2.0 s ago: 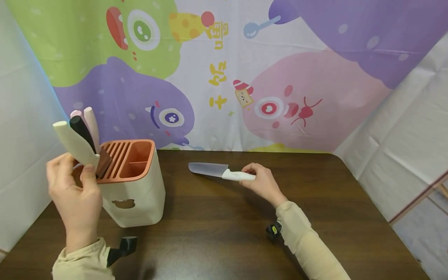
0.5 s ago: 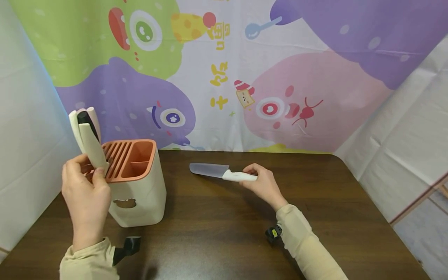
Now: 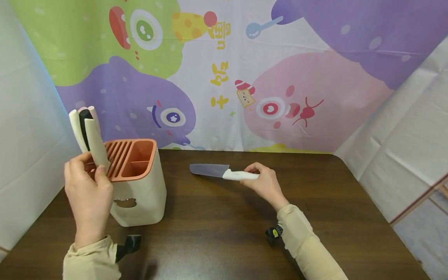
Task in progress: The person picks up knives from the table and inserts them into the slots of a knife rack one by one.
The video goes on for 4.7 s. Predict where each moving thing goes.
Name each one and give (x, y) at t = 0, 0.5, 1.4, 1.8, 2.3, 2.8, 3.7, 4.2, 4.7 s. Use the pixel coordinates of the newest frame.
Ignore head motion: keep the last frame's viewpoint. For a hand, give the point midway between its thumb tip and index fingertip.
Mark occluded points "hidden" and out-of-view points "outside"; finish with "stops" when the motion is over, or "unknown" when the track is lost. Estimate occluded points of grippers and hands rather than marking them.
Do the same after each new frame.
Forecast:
white-handled knife with silver end cap: (227, 173) (228, 173) (228, 172) (229, 172) (230, 172) (232, 170) (234, 170) (235, 172) (239, 175)
left hand: (101, 160) (101, 159) (99, 160) (106, 159) (132, 160) (158, 162) (194, 165) (212, 168) (225, 172)
right hand: (240, 175) (240, 173) (240, 170) (241, 169) (242, 166) (244, 163) (243, 157) (241, 155) (239, 155)

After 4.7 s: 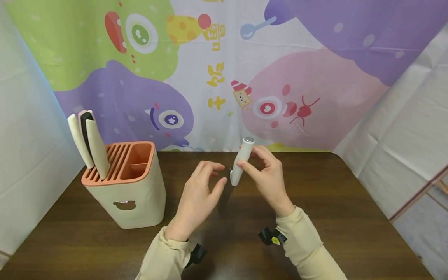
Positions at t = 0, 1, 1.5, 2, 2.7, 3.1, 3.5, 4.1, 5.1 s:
white-handled knife with silver end cap: (236, 175) (235, 178) (233, 180) (228, 180) (221, 178) (210, 173) (197, 169) (176, 162) (140, 168)
left hand: (223, 172) (234, 179) (233, 178) (229, 178) (221, 176) (210, 171) (199, 166) (180, 160) (147, 162)
right hand: (236, 155) (232, 158) (229, 161) (226, 164) (227, 166) (229, 170) (226, 172) (216, 178) (193, 185)

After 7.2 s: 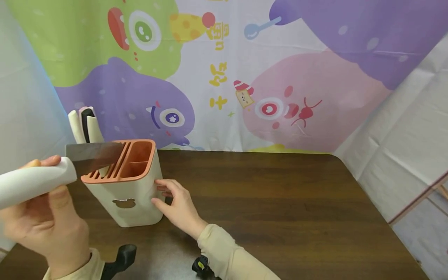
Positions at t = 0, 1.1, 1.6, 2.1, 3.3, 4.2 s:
white-handled knife with silver end cap: (59, 172) (70, 163) (82, 157) (90, 155) (103, 160) (103, 159)
left hand: (58, 173) (73, 158) (90, 153) (99, 151) (103, 162) (104, 166)

